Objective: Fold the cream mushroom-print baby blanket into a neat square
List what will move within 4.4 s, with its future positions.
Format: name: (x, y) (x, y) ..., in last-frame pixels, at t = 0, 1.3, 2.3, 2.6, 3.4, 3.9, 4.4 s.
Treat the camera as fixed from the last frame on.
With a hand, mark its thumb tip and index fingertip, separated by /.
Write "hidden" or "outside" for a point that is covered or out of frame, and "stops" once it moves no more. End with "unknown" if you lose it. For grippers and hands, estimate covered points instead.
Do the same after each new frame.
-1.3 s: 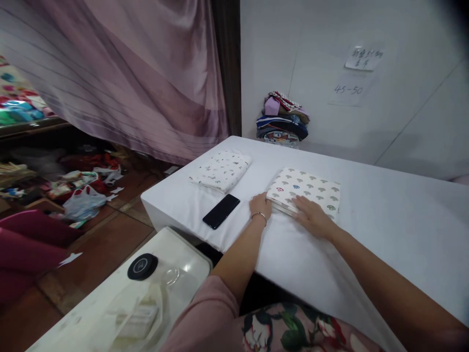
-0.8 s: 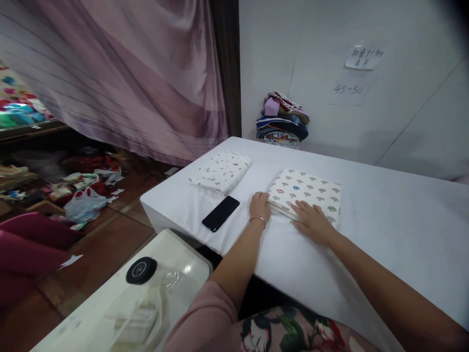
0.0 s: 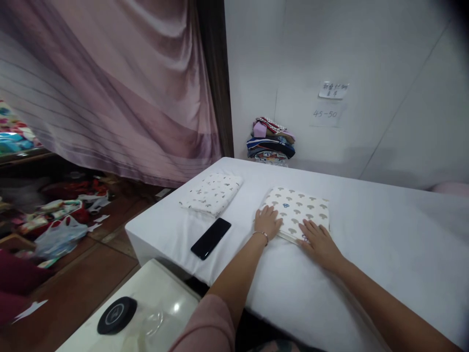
cream mushroom-print baby blanket: (295, 213) (292, 219) (294, 215) (295, 213) (289, 225) (304, 234) (304, 235)
left hand: (281, 218)/(280, 211) (280, 221)/(279, 213) (278, 218)/(278, 212) (270, 213)/(266, 206) (263, 216)/(253, 208) (274, 214)/(265, 204) (289, 272)/(289, 257)
right hand: (300, 241)/(299, 226) (272, 195)/(274, 189) (316, 208)/(323, 202) (320, 224)/(335, 215) (323, 219)/(321, 217) (342, 250)/(347, 238) (343, 268)/(335, 252)

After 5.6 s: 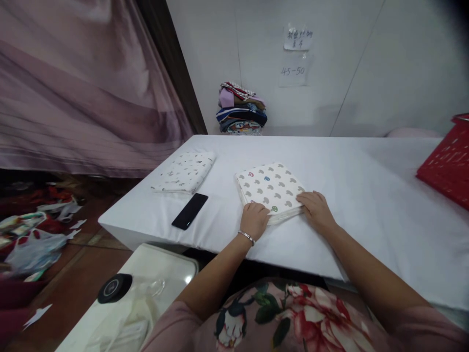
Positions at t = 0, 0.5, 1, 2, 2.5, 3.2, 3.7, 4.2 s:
left hand: (269, 215)/(270, 214) (269, 216)/(270, 214) (271, 215)/(276, 213) (267, 224)/(271, 218) (251, 195)/(245, 198) (247, 192)/(246, 200) (245, 184)/(245, 193) (243, 183)/(244, 192)
right hand: (305, 204)/(295, 199) (304, 206)/(294, 200) (300, 209)/(290, 204) (277, 208)/(272, 199) stops

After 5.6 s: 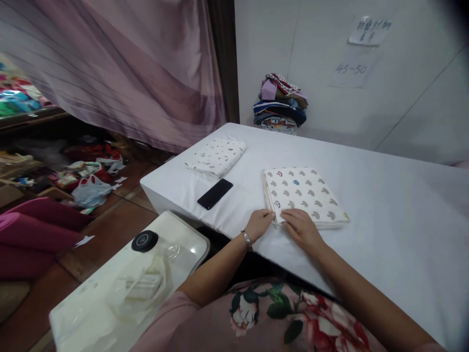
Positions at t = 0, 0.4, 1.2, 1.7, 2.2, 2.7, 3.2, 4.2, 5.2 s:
left hand: (275, 214)/(275, 222) (274, 216)/(275, 221) (278, 212)/(273, 222) (278, 217)/(280, 222) (270, 217)/(271, 213) (275, 223)/(276, 216) (281, 225)/(282, 222) (280, 213)/(273, 214) (279, 214)/(275, 217)
right hand: (286, 223)/(279, 215) (287, 223)/(279, 217) (286, 226)/(278, 221) (275, 214)/(276, 213) (285, 216)/(277, 214) (286, 212)/(281, 211) (288, 218)/(278, 213) (298, 230)/(285, 216) (344, 220)/(335, 208)

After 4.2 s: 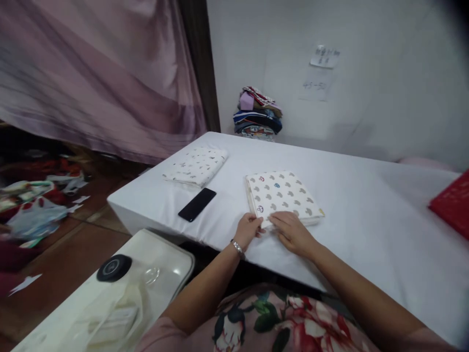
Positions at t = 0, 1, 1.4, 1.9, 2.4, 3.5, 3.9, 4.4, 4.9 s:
left hand: (265, 217)/(258, 219) (264, 219)/(260, 221) (265, 218)/(260, 222) (264, 221)/(261, 225) (265, 217)/(260, 223) (253, 193)/(253, 199) (252, 187)/(252, 193) (260, 191)/(261, 188) (259, 192)/(261, 188)
right hand: (282, 232)/(269, 219) (322, 217)/(314, 207) (320, 216)/(319, 203) (308, 209)/(306, 199) (273, 209)/(272, 198) (266, 203)/(264, 193) (266, 203)/(264, 193) (265, 202)/(264, 193) (278, 186)/(279, 178)

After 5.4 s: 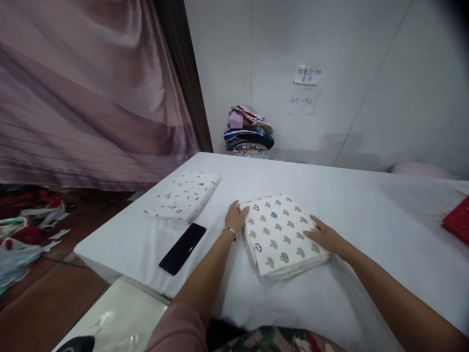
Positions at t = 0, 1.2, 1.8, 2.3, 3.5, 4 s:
cream mushroom-print baby blanket: (281, 232) (290, 211) (278, 211) stops
left hand: (247, 209)/(240, 201) (265, 215)/(263, 205) (253, 204)/(245, 198) (305, 230)/(298, 225) (296, 230)/(295, 224) (295, 231)/(296, 222)
right hand: (306, 231)/(311, 217) (298, 228)/(297, 216) (306, 245)/(301, 232) (312, 238)/(306, 229) (318, 235)/(316, 223) (314, 236)/(311, 225)

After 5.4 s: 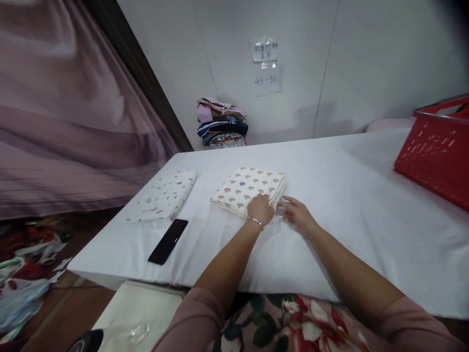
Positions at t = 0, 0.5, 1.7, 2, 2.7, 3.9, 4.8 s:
left hand: (271, 207)/(268, 199) (268, 206)/(268, 200) (267, 204)/(266, 198) (266, 203)/(265, 197) (266, 203)/(265, 197) (272, 209)/(272, 202) (217, 213)/(215, 202)
right hand: (282, 203)/(282, 196) (282, 203)/(281, 195) (282, 204)/(287, 194) (283, 204)/(286, 195) (285, 198)/(284, 193) (281, 205)/(285, 192) (260, 222)/(254, 211)

